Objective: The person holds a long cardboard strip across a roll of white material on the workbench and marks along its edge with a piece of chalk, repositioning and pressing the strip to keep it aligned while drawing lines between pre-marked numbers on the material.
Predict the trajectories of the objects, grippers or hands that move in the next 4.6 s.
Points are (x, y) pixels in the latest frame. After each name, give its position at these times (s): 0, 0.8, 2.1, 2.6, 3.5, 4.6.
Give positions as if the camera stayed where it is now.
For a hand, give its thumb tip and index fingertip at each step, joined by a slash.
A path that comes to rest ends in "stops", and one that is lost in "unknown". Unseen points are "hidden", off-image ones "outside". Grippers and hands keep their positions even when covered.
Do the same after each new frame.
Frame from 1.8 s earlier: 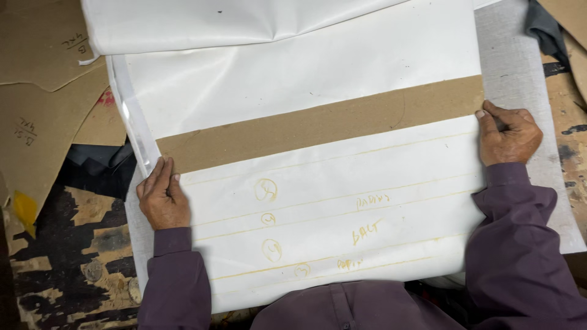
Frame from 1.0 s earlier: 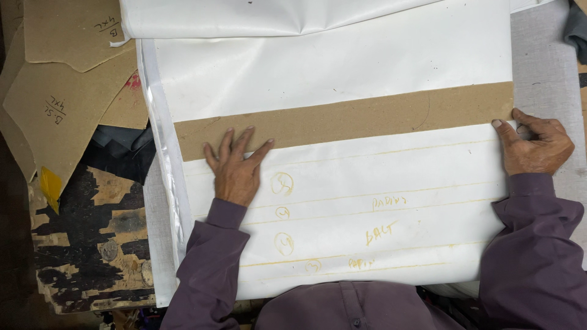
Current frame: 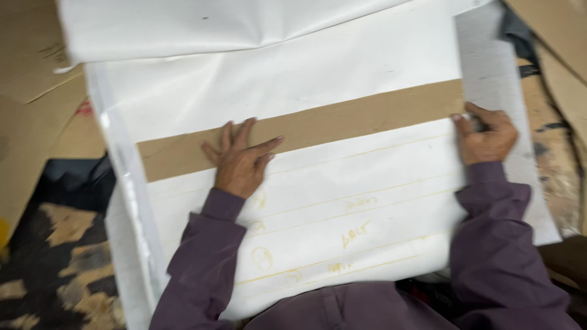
long brown cardboard strip: (307, 127) (319, 122) (302, 125) (294, 126) (305, 126) (317, 126)
small yellow chalk piece: hidden hidden (221, 174) (142, 180) (214, 166) (492, 107)
left hand: (274, 158)/(282, 144) (279, 157)/(287, 141) (163, 154)/(193, 139) (153, 161)/(190, 136) (156, 164)/(192, 139) (188, 175)/(198, 141)
right hand: (454, 118)/(470, 102) (469, 107)/(483, 89) (228, 179)/(216, 172) (144, 184)/(134, 179) (217, 167)/(213, 167) (496, 102)/(499, 98)

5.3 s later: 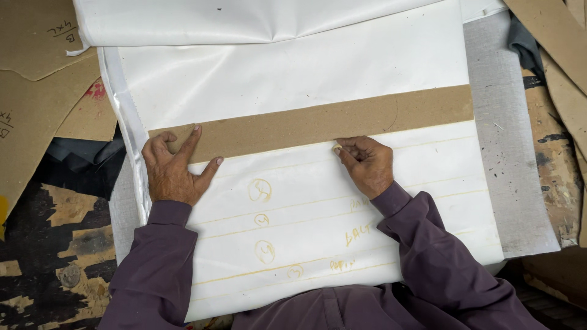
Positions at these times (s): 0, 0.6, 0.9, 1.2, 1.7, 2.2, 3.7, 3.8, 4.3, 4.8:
small yellow chalk piece: (337, 147) (340, 147) (342, 147) (346, 147) (348, 146) (349, 148) (356, 147) (358, 144) (336, 190) (332, 185)
right hand: (339, 153)/(339, 144) (342, 153)/(344, 147) (344, 152)/(346, 146) (346, 151)/(349, 146) (350, 148)/(353, 145) (351, 150)/(353, 146) (355, 149)/(360, 149) (357, 147)/(361, 150) (339, 195)/(340, 185) (336, 189)/(337, 179)

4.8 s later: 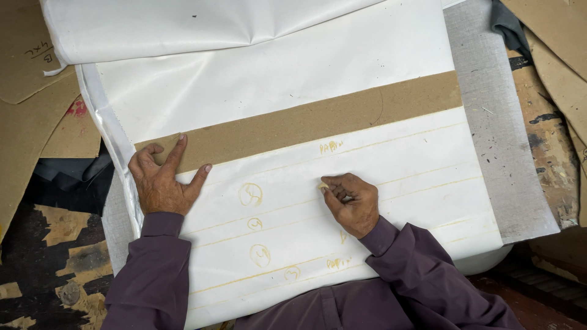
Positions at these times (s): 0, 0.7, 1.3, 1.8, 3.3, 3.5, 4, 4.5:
small yellow chalk piece: (323, 185) (325, 179) (330, 178) (330, 181) (270, 169) (262, 161) (266, 166) (257, 165)
right hand: (327, 189)/(327, 179) (328, 181)/(330, 176) (330, 182)/(333, 177) (332, 183)/(334, 178) (275, 172)/(272, 163) (262, 166)/(259, 158) (266, 166)/(263, 160) (259, 167)/(255, 161)

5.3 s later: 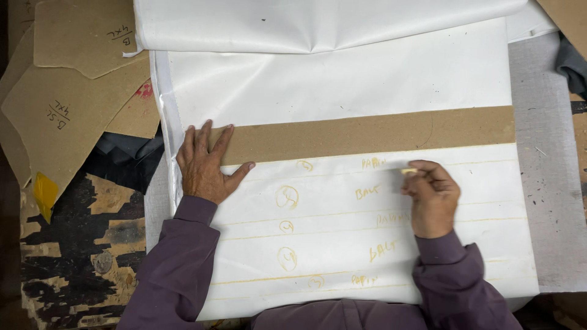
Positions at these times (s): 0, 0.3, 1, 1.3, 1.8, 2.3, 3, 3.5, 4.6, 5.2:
small yellow chalk piece: (408, 171) (483, 185) hidden hidden hidden hidden (441, 119) (195, 125) hidden hidden
left hand: (253, 167)/(231, 129) (253, 171)/(233, 126) (250, 168)/(205, 138) (246, 169)/(201, 146) (226, 169)/(199, 147) (233, 169)/(210, 143) (276, 154)/(252, 139) (270, 159)/(210, 139) (285, 157)/(213, 138) (282, 163)/(214, 141)
right hand: (414, 177)/(412, 167) (503, 168)/(486, 173) (496, 142)/(514, 129) (493, 146)/(516, 131) (496, 149)/(515, 133) (497, 148)/(515, 134) (440, 124)/(433, 114) (202, 126)/(195, 121) (328, 117)/(324, 116) (494, 106)/(488, 105)

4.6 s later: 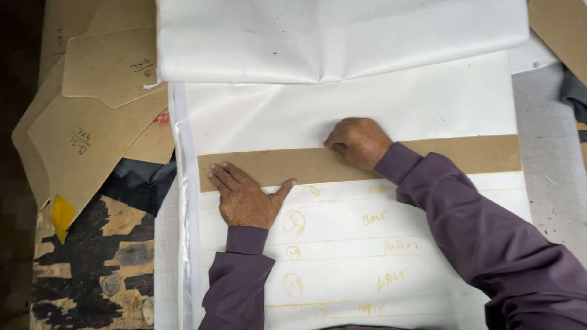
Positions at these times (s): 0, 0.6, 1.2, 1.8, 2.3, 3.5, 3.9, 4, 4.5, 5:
long brown cardboard strip: (359, 162) (355, 164) (358, 163) (354, 163) (356, 139) (347, 127) stops
small yellow chalk piece: hidden hidden (512, 152) (539, 160) (559, 163) (315, 172) (311, 167) (312, 162) (320, 164) (302, 171)
left hand: (292, 183)/(223, 165) (289, 189)/(224, 167) (288, 195)/(253, 159) (279, 197)/(260, 155) (267, 141)/(253, 135) (263, 118)/(254, 119) stops
right hand: (335, 146)/(331, 145) (499, 137)/(492, 136) (520, 157)/(522, 150) (539, 154)/(545, 148) (556, 159)/(567, 154) (316, 175)/(316, 169) (312, 170)/(313, 165) (311, 166)/(312, 161) (320, 167)/(321, 164) (302, 173)/(303, 167)

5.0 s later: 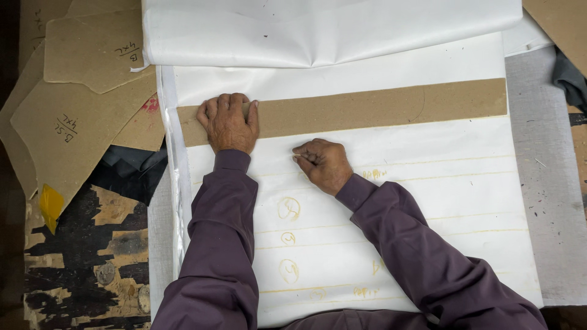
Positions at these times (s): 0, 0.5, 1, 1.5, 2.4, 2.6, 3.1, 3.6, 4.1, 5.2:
long brown cardboard strip: (342, 111) (342, 112) (342, 119) (342, 119) (342, 119) (342, 119) (342, 119) (354, 175) (354, 185) (344, 174)
roll of white material: (346, 158) (346, 158) (343, 159) (342, 162) (360, 197) (362, 215) (394, 255) stops
left hand: (256, 101)/(247, 102) (254, 101)/(247, 102) (209, 233)/(163, 221) (208, 239)/(184, 242) (198, 271)/(195, 274) (201, 292)/(195, 290) (245, 278)/(225, 261) (282, 210)/(281, 186) (240, 225)/(223, 208) (211, 218)/(192, 206)
right hand: (296, 157)/(296, 151) (300, 153)/(300, 148) (545, 218)/(531, 221) (521, 228)/(524, 237) (539, 254)/(531, 261) (539, 272)/(533, 279) (490, 244)/(497, 231) (419, 196)/(420, 176) (487, 198)/(512, 183) (484, 183)/(518, 171)

